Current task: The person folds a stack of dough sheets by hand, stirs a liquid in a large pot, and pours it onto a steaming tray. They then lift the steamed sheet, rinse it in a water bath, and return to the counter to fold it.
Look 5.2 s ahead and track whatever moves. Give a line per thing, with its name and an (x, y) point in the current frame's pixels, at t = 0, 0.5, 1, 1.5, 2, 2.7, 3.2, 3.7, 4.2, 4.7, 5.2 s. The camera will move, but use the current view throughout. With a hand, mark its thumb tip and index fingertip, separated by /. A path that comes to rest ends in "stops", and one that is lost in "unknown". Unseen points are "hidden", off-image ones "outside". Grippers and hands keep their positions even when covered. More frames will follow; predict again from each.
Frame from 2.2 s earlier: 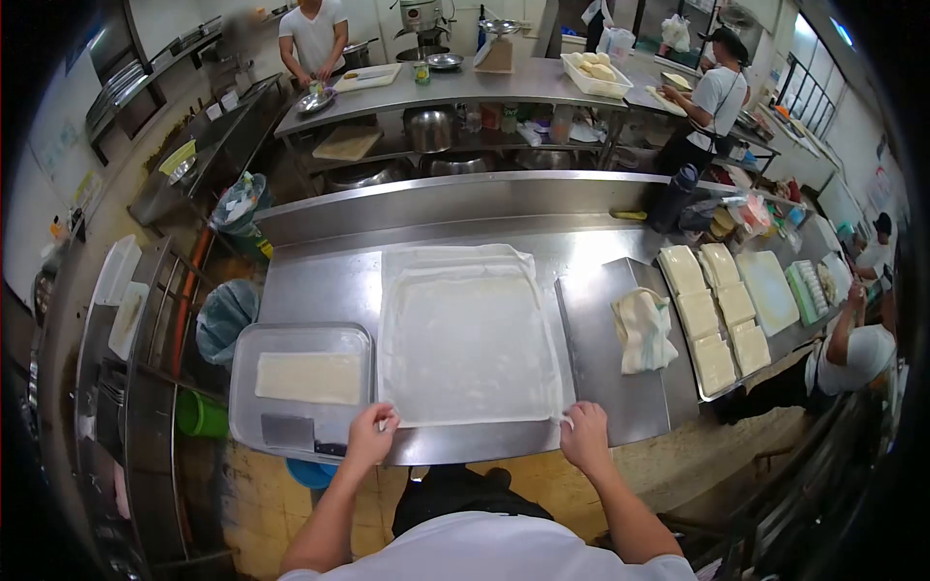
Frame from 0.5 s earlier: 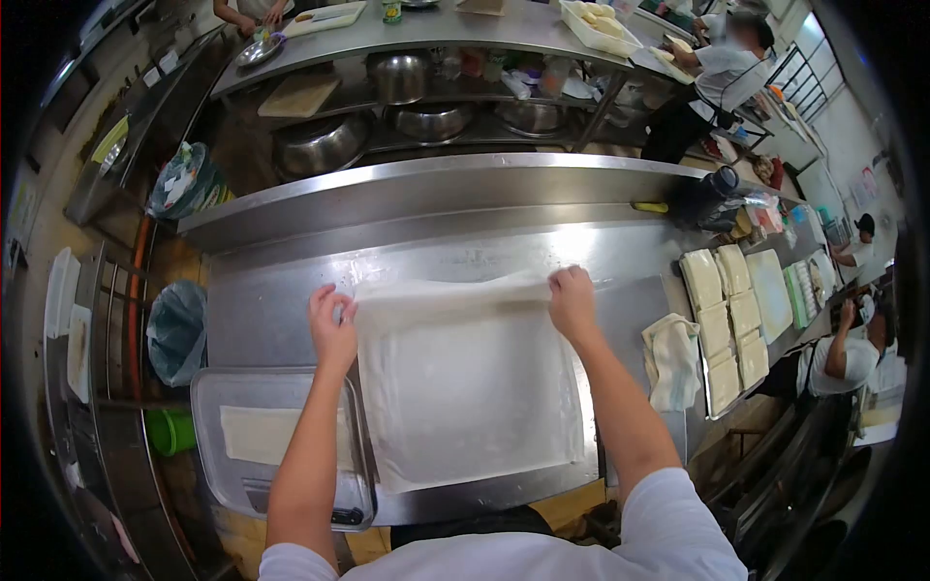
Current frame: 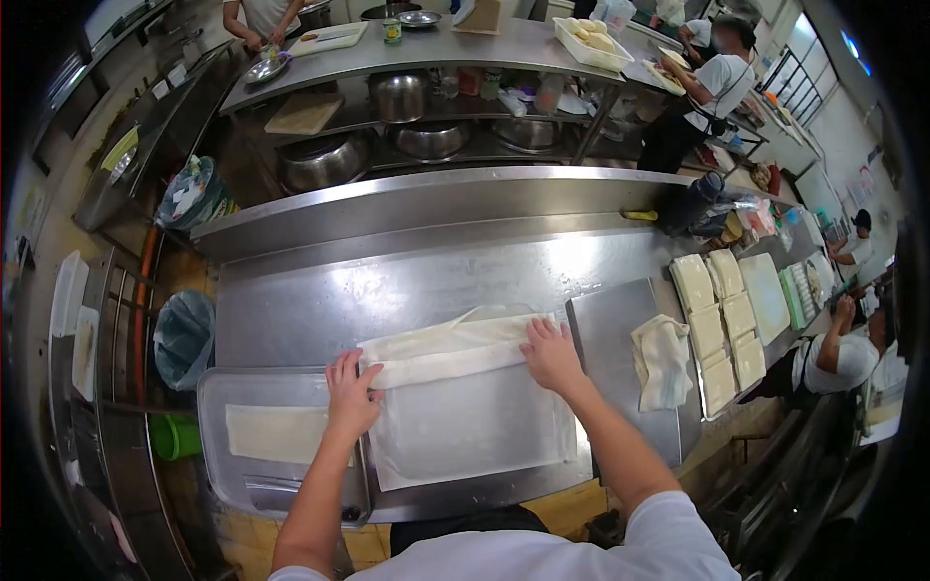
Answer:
white steaming cloth: (468, 397) (467, 399) (456, 401) (465, 399) (468, 405) (482, 442) (496, 450) (496, 450) hidden hidden hidden
left hand: (377, 394)/(379, 372) (381, 397)/(382, 376) (375, 361)/(364, 338) (376, 386)/(368, 377) (366, 419)/(364, 419) (517, 532)/(515, 517) outside/(535, 569) outside outside unknown
right hand: (528, 347)/(532, 326) (428, 342)/(430, 278) (390, 295)/(415, 246) (465, 383)/(487, 343) (538, 373)/(536, 366) (572, 527)/(579, 510) outside/(568, 577) outside unknown

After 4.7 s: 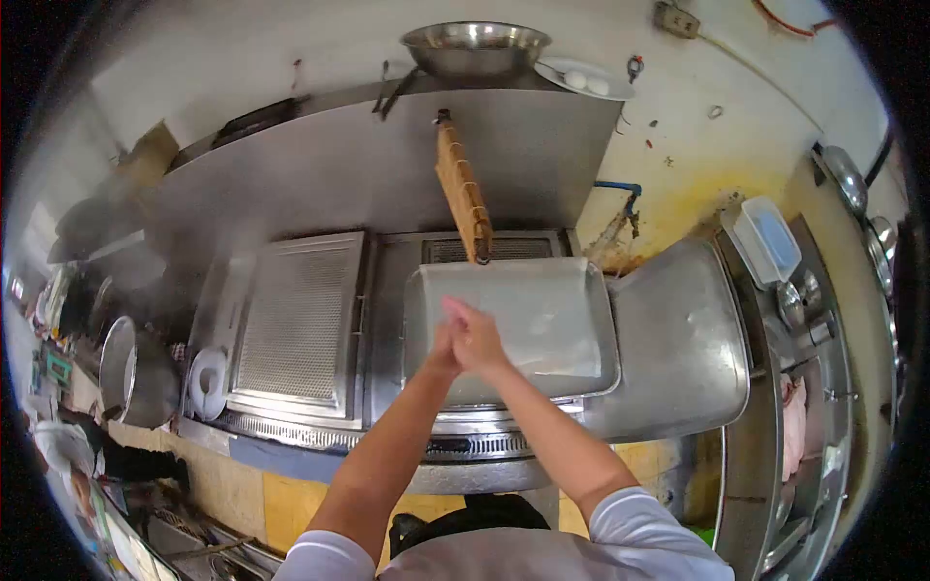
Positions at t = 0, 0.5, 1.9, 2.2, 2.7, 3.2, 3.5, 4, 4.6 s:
wet white steaming cloth: (516, 327) (512, 330) (510, 338) (510, 332) (471, 311) (186, 358) (135, 371) (110, 383) (276, 416)
left hand: (451, 315)/(473, 311) (481, 326)/(474, 311) (429, 300)/(432, 294) (400, 301)/(408, 292) (280, 290)/(294, 269) (82, 289)/(92, 283) (60, 315)/(68, 312) (53, 329)/(58, 324) (211, 374)/(213, 373)
right hand: (449, 318)/(448, 298) (560, 322)/(568, 306) (595, 309)/(594, 308) (623, 292)/(617, 283) (657, 229)/(642, 211) (292, 216)/(331, 211) (151, 300)/(166, 288) (108, 350)/(117, 346) (335, 396)/(340, 394)

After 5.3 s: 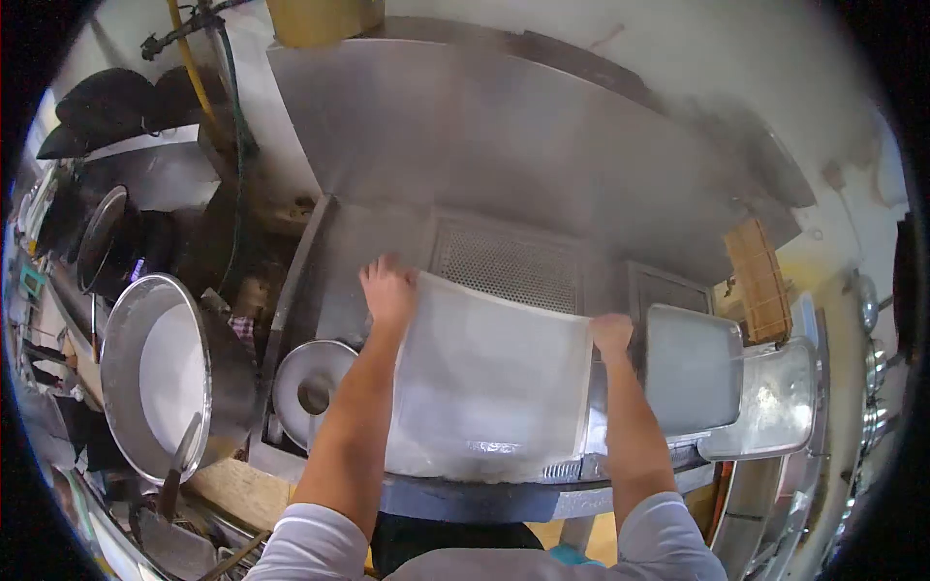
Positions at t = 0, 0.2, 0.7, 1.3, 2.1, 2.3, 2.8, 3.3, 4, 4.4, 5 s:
wet white steaming cloth: (491, 381) (491, 366) (491, 352) (482, 351) (488, 353) (496, 354) (504, 359) (494, 357) (494, 367) stops
left hand: (409, 275)/(406, 274) (413, 252)/(413, 253) (419, 238)/(417, 230) (411, 252)/(415, 236) (414, 264)/(427, 241) (408, 323)/(418, 297) (419, 439)/(425, 426) (438, 497)/(441, 486) (394, 520)/(397, 509) (374, 540)/(377, 528) (451, 529)/(453, 517)
right hand: (594, 321)/(599, 324) (593, 302)/(603, 308) (599, 280)/(602, 278) (498, 284)/(516, 265) (402, 440)/(404, 426) (425, 411)/(427, 402) (560, 442)/(556, 436) (588, 294)/(597, 279) (576, 432)/(609, 405) (441, 409)/(442, 416) (427, 420)/(424, 422)

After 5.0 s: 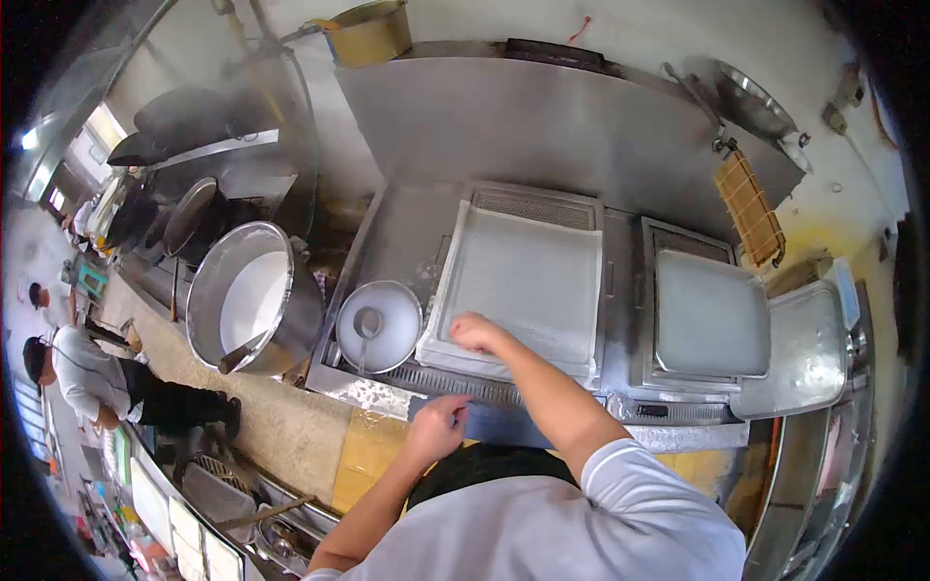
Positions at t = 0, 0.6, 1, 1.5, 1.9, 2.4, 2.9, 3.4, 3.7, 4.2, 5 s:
wet white steaming cloth: (517, 295) (517, 296) (508, 278) stops
long metal ladle with wooden handle: (241, 353) (241, 353) (241, 353) (241, 353) (230, 288) (256, 323) (260, 322) (263, 315) (263, 325) (267, 310) (260, 312)
left hand: (464, 412)/(467, 400) (483, 410)/(486, 397) (453, 403)/(453, 384) (264, 432)/(261, 421) (222, 412)/(219, 401) (213, 375)/(212, 365) (216, 373)/(212, 366) stops
right hand: (460, 339)/(459, 343) (587, 359)/(587, 359) (489, 389)/(485, 374) (233, 387)/(194, 376) (202, 289)/(206, 279) (220, 349)/(226, 343) (248, 355)/(242, 336) (228, 324)/(236, 323) (245, 353)/(251, 339) (238, 322)/(241, 319) (268, 348)/(279, 356)

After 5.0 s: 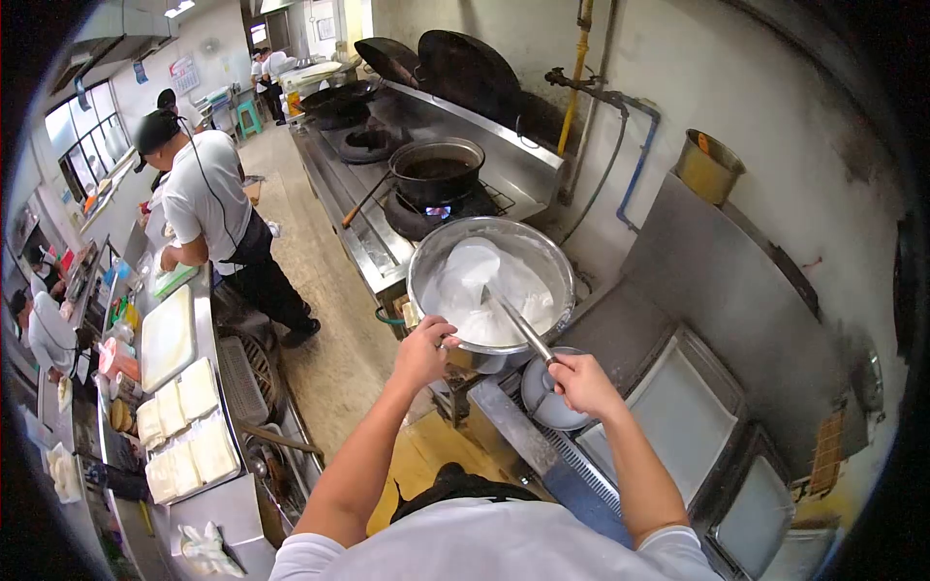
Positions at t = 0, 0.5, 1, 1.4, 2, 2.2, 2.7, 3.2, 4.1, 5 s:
long metal ladle with wooden handle: (516, 317) (544, 327) (550, 334) (538, 254) (467, 230) (443, 230) (398, 256) (390, 264) (415, 312) (415, 312)
small metal measuring scoop: (551, 382) (551, 382) (554, 381) (557, 379) (581, 364) (600, 321) (517, 260) (493, 264) (559, 278) (704, 429)
left hand: (457, 339)/(454, 332) (549, 377)/(572, 346) (581, 355)/(591, 347) (543, 265)/(549, 262) (462, 213)/(459, 206) (437, 215)/(433, 207) (401, 254)/(402, 243) (404, 260)/(402, 252) (473, 340)/(469, 338) (606, 457)/(608, 447)
right hand: (552, 368)/(550, 378) (574, 421)/(579, 389) (560, 413)/(560, 411) (543, 396)/(550, 404) (573, 381)/(570, 381) (597, 344)/(594, 345) (534, 273)/(534, 274) (504, 281)/(506, 277) (577, 296)/(576, 302) (701, 448)/(699, 450)

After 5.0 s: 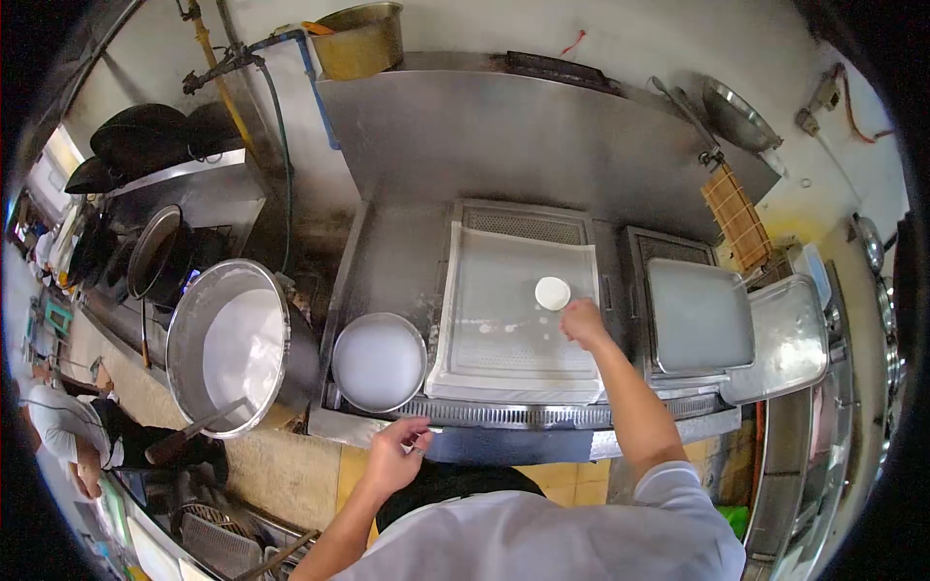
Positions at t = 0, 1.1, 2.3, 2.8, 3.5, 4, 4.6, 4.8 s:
small metal measuring scoop: (552, 295) (564, 315) (594, 301) (618, 301) (616, 310) (521, 242) (476, 203) (474, 220)
left hand: (429, 437)/(426, 423) (397, 434)/(397, 425) (522, 292)/(496, 266) (570, 323)/(542, 282) (569, 341)/(545, 300) (393, 366)/(377, 354) (374, 383)/(374, 376) (376, 382)/(375, 376)
right hand: (564, 316)/(563, 319) (576, 330)/(576, 335) (598, 346)/(595, 327) (619, 349)/(617, 326) (617, 355)/(614, 335) (539, 282)/(530, 264) (501, 239)/(491, 218) (501, 261)/(489, 240)

